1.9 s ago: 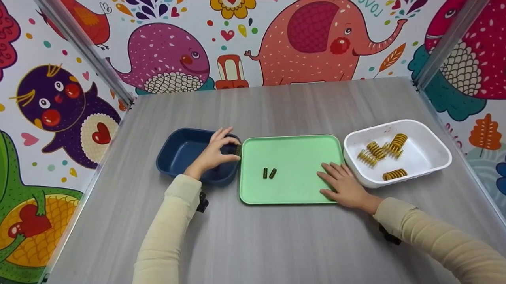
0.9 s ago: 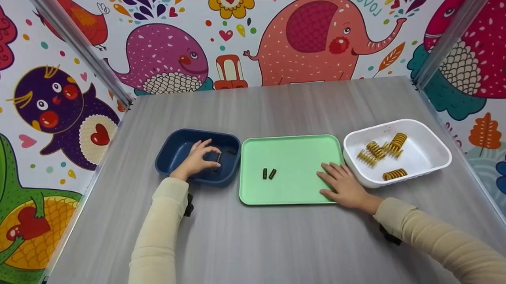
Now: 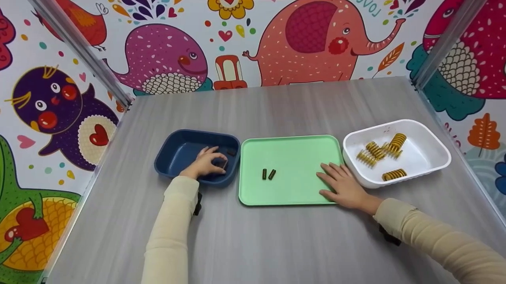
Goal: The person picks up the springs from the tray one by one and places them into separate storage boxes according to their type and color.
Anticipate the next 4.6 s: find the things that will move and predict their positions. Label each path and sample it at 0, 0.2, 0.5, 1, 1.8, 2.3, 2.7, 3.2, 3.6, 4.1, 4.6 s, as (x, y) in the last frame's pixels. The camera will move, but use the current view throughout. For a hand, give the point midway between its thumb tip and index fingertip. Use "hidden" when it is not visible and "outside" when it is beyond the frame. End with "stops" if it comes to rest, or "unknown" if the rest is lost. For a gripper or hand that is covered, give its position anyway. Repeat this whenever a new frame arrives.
left hand: (225, 171) (225, 171) (225, 169) (223, 164) (238, 163) (264, 176) (273, 179) stops

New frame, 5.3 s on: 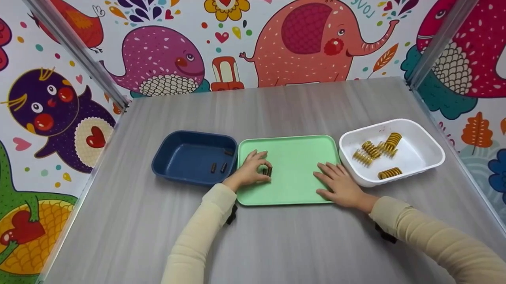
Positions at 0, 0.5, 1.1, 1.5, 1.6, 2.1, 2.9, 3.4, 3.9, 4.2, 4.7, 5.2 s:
small brown spring: (269, 172) (269, 170) (269, 168) (268, 167) (269, 166) (267, 163) (246, 153) (229, 149) (217, 155) (213, 157) (211, 164) (209, 165)

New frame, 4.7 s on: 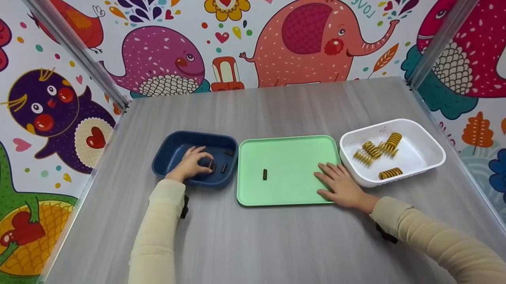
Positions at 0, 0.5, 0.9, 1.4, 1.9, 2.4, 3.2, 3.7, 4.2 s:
left hand: (212, 169) (209, 172) (209, 173) (210, 167) (216, 162) (231, 159) (263, 170) (269, 178) (267, 179)

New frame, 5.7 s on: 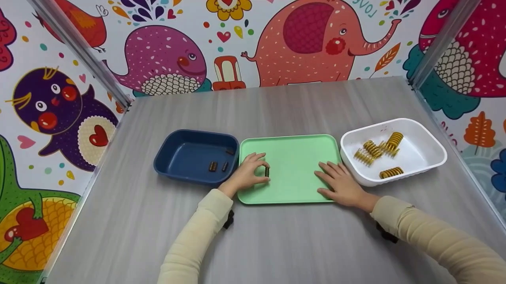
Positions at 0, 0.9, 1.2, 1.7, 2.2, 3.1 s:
small brown spring: (267, 171) (259, 160) (247, 156) (226, 154) (214, 158) (207, 162)
left hand: (270, 178) (261, 167) (249, 162) (228, 159) (216, 163) (207, 166)

